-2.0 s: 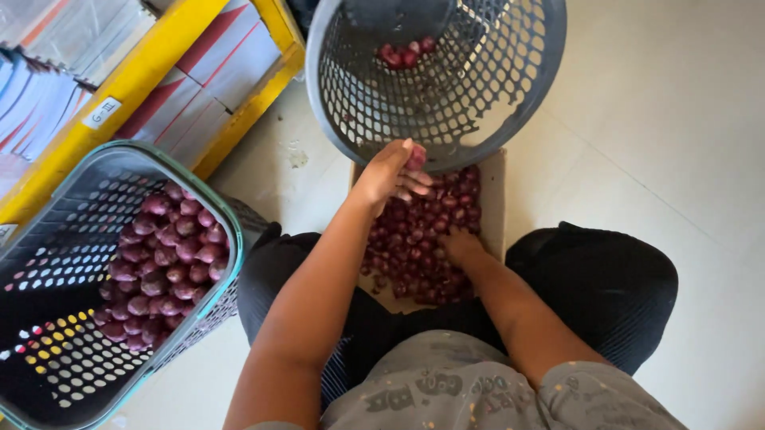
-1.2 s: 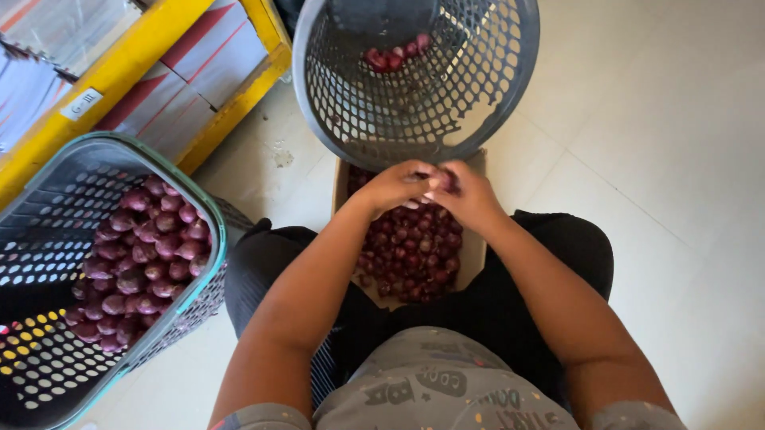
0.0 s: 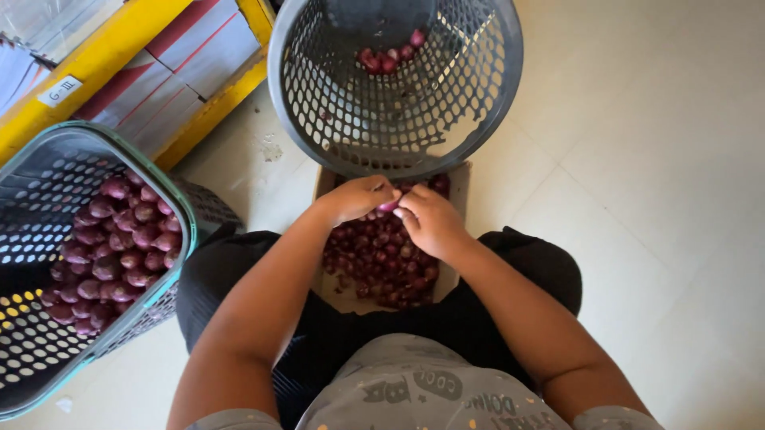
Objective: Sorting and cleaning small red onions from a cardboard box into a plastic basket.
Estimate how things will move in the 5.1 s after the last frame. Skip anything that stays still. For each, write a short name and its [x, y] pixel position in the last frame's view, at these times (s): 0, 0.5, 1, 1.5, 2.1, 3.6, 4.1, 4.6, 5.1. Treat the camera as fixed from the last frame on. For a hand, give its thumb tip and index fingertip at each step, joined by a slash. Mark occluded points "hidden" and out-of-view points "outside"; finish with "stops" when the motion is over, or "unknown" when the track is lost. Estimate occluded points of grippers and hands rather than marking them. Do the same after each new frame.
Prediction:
small red onion: [390, 202] [392, 201] [394, 200] hidden hidden hidden [334, 31] stops
left hand: [397, 192]/[392, 200] [397, 207]/[397, 204] [401, 188]/[401, 197] [411, 179]/[400, 179] [405, 186]/[394, 175] [352, 143]/[343, 123] [378, 170]/[384, 172] [383, 179]/[385, 174] [386, 164]/[389, 159]
right hand: [399, 213]/[397, 207] [398, 226]/[397, 216] [404, 211]/[409, 207] [416, 195]/[420, 187] [410, 185]/[413, 193] [403, 256]/[399, 245] [376, 192]/[386, 150] [382, 189]/[394, 167] [382, 184]/[393, 188]

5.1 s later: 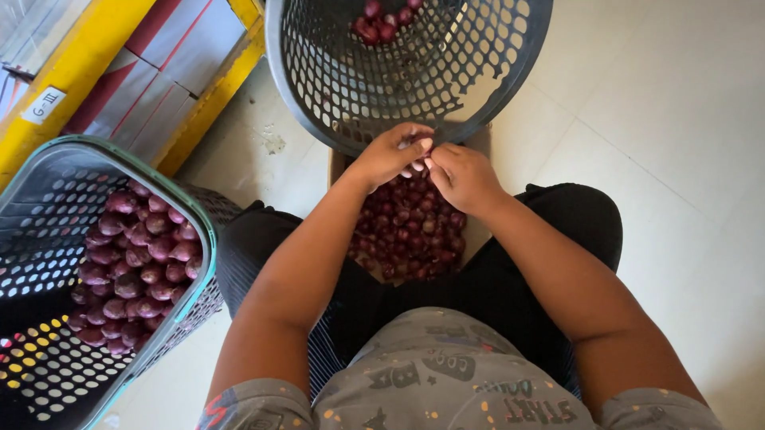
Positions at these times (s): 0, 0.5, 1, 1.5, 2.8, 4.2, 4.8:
small red onion: [426, 147] [385, 95] hidden hidden hidden hidden hidden
left hand: [429, 142]/[429, 138] [386, 106]/[371, 93] [396, 174]/[401, 155] [426, 204]/[423, 202] [394, 188]/[403, 173] [388, 184]/[392, 198] [384, 184]/[398, 184]
right hand: [429, 163]/[440, 166] [421, 172]/[441, 178] [408, 185]/[419, 180] [439, 251]/[439, 240] [407, 202]/[413, 177] [418, 173]/[405, 181] [416, 174]/[405, 183]

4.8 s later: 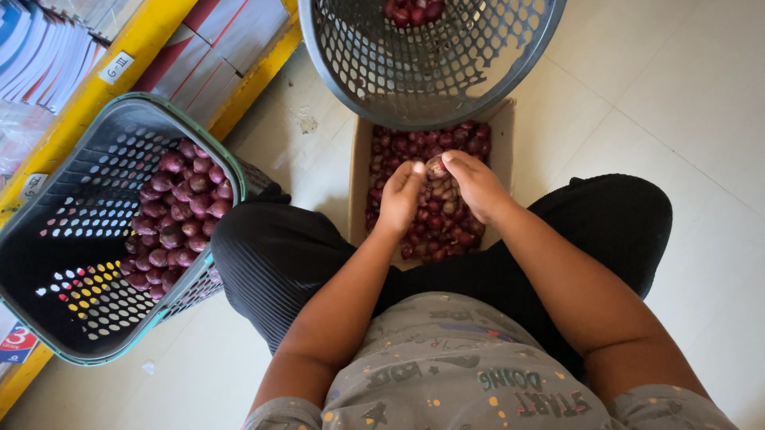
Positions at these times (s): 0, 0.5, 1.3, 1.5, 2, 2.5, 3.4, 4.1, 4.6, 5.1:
small red onion: [438, 167] [433, 171] [430, 62] hidden hidden hidden hidden hidden hidden hidden
small red onion: hidden hidden hidden hidden hidden [439, 177] [445, 174] [454, 43] hidden hidden
left hand: [414, 163]/[427, 164] [411, 162]/[415, 176] [417, 162]/[412, 157] [424, 160]/[423, 171] [425, 170]/[420, 167] [416, 172]/[409, 168] [438, 179]/[439, 161] [413, 164]/[421, 162] [417, 163]/[423, 165] [419, 166]/[423, 169]
right hand: [447, 155]/[435, 164] [433, 185]/[431, 162] [456, 120]/[455, 110] [447, 186]/[445, 186] [461, 230]/[462, 218] [436, 188]/[437, 170] [443, 191]/[440, 161] [455, 140]/[458, 126] [453, 203]/[460, 188] [479, 229]/[468, 202]

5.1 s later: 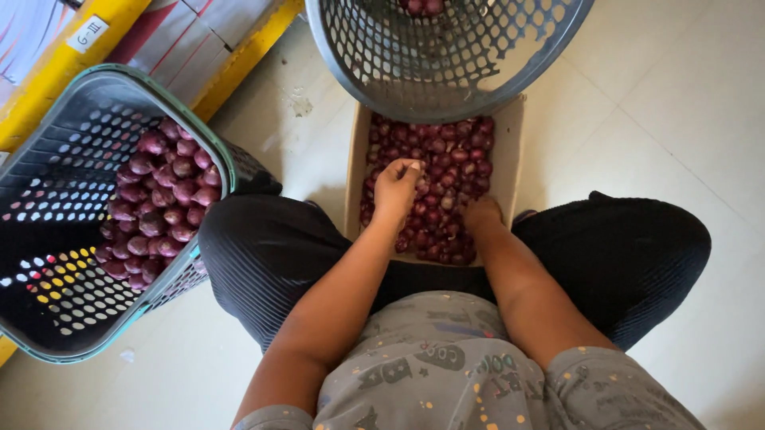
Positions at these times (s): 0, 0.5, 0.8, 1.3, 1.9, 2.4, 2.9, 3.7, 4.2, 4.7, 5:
small red onion: hidden [426, 176] [435, 170] [425, 177] [450, 135] [439, 70] [425, 15] stops
left hand: [418, 164]/[420, 167] [435, 180]/[428, 158] [442, 179]/[430, 156] [413, 161]/[408, 165] [420, 171]/[419, 175] [422, 174]/[423, 176] stops
right hand: [469, 228]/[460, 200] [436, 161]/[427, 167] [446, 147]/[435, 154] [428, 158]/[422, 161] [467, 126]/[457, 121] [466, 127]/[459, 115] [464, 126]/[456, 117] [471, 171]/[467, 167] [465, 195]/[460, 167] [467, 195]/[459, 183] [453, 183]/[448, 174]

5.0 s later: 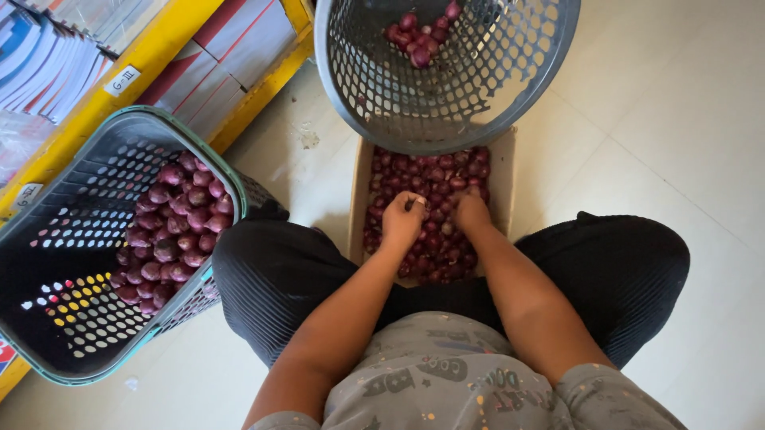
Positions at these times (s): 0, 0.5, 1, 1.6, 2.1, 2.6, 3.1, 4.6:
small red onion: hidden [446, 189] [454, 165] hidden hidden hidden hidden hidden
small red onion: hidden hidden hidden hidden hidden hidden [434, 198] [428, 182]
right hand: [454, 205]/[449, 196] [435, 194]/[442, 190] [443, 163]/[447, 172] [478, 149]/[470, 157] [449, 221]/[437, 189] [441, 232]/[442, 213] [424, 203]/[434, 194] [430, 178]/[418, 178]

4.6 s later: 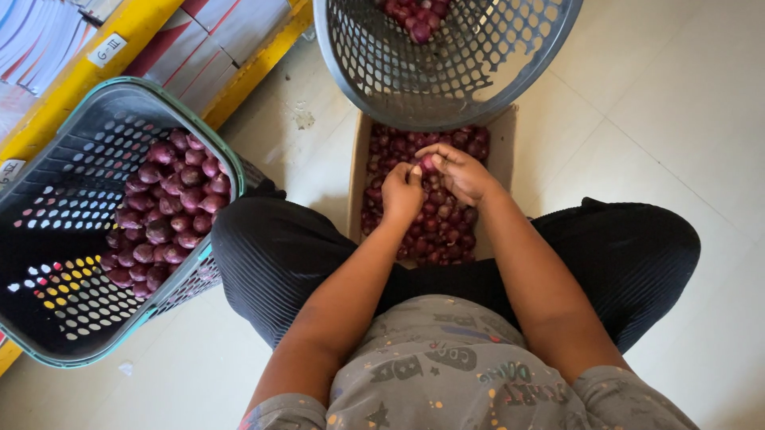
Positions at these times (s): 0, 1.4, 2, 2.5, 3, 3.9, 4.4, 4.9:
small red onion: hidden hidden hidden hidden [410, 169] [417, 165] [444, 54] hidden
left hand: [418, 167]/[415, 174] [405, 168]/[387, 154] [413, 170]/[400, 156] [414, 169]/[406, 157] [411, 166]/[398, 159] [402, 162]/[399, 167] [415, 166]/[414, 170] [417, 165]/[417, 170]
right hand: [431, 158]/[418, 158] [440, 205]/[448, 187] [448, 213]/[435, 188] [449, 220]/[439, 205] [409, 175]/[406, 161] [413, 177]/[416, 159] [450, 134]/[463, 112] [461, 127]/[459, 122]

